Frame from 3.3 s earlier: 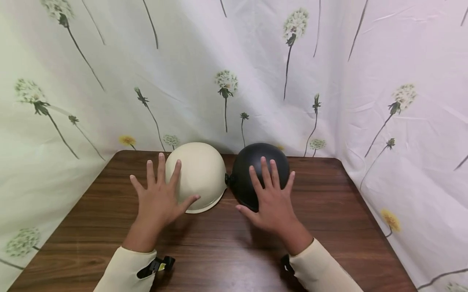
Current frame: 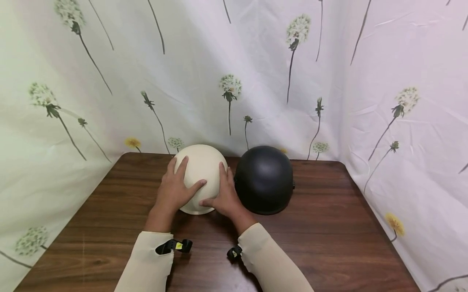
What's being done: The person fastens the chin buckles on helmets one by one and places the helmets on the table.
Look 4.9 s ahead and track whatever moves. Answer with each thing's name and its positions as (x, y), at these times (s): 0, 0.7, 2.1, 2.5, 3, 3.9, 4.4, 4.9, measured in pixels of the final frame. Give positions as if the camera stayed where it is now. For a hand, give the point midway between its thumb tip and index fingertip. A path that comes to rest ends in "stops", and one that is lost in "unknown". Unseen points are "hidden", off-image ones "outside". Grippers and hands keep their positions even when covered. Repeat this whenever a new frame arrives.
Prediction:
cream helmet: (200, 178) (200, 179) (202, 173) (197, 171) (192, 170) (188, 174) stops
left hand: (186, 168) (182, 169) (175, 167) (168, 165) (169, 164) (169, 160) (165, 163) (161, 174)
right hand: (201, 181) (199, 180) (191, 180) (188, 182) (188, 182) (187, 189) (184, 194) (187, 196)

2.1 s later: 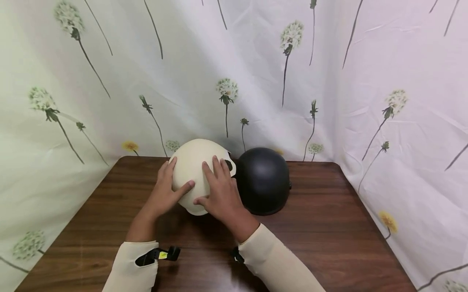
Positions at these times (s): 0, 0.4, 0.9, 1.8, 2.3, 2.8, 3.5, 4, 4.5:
cream helmet: (200, 174) (195, 173) (190, 171) (187, 175) (189, 176) (187, 178) (189, 181) (192, 180) (194, 181)
left hand: (174, 169) (167, 167) (168, 166) (168, 162) (164, 165) (160, 176) (154, 179) (161, 172) (169, 169)
right hand: (189, 181) (187, 183) (186, 183) (185, 190) (182, 195) (185, 198) (188, 198) (197, 196) (205, 189)

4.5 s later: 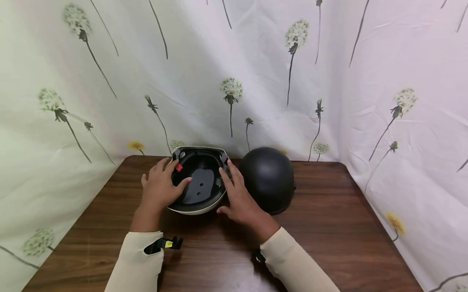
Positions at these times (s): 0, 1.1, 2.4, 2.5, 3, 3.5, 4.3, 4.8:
left hand: (174, 169) (174, 170) (171, 171) (171, 171) (169, 170) (168, 169) (164, 168) (164, 167)
right hand: (209, 188) (218, 180) (221, 179) (220, 180) (221, 179) (225, 179) (239, 185) (240, 182)

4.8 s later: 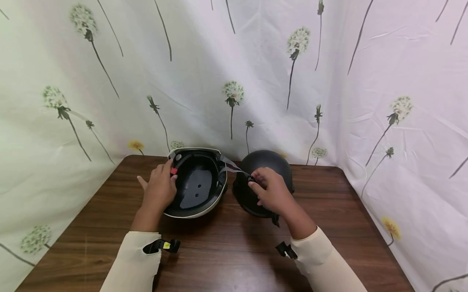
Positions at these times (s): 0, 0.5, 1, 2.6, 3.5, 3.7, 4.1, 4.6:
right hand: (240, 183) (251, 187) (257, 187) (269, 179) (258, 179) (251, 174) (235, 174) (215, 176)

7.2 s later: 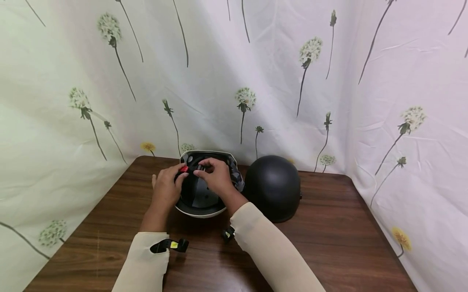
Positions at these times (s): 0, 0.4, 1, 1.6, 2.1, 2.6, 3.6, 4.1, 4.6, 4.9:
left hand: (177, 169) (178, 169) (179, 169) (180, 171) (180, 173) (179, 173) (175, 171) (175, 172) (176, 177) (184, 183)
right hand: (188, 168) (186, 170) (185, 171) (184, 172) (183, 175) (183, 176) (198, 165) (216, 168) (212, 167) (206, 167)

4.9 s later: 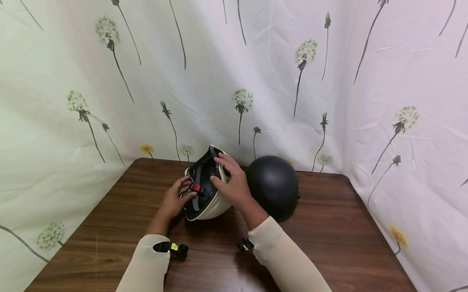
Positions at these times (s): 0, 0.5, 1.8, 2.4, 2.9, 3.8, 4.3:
cream helmet: (210, 183) (216, 186) (220, 187) stops
left hand: (183, 184) (189, 189) (194, 192) (192, 186) (193, 187) (185, 176) (194, 161)

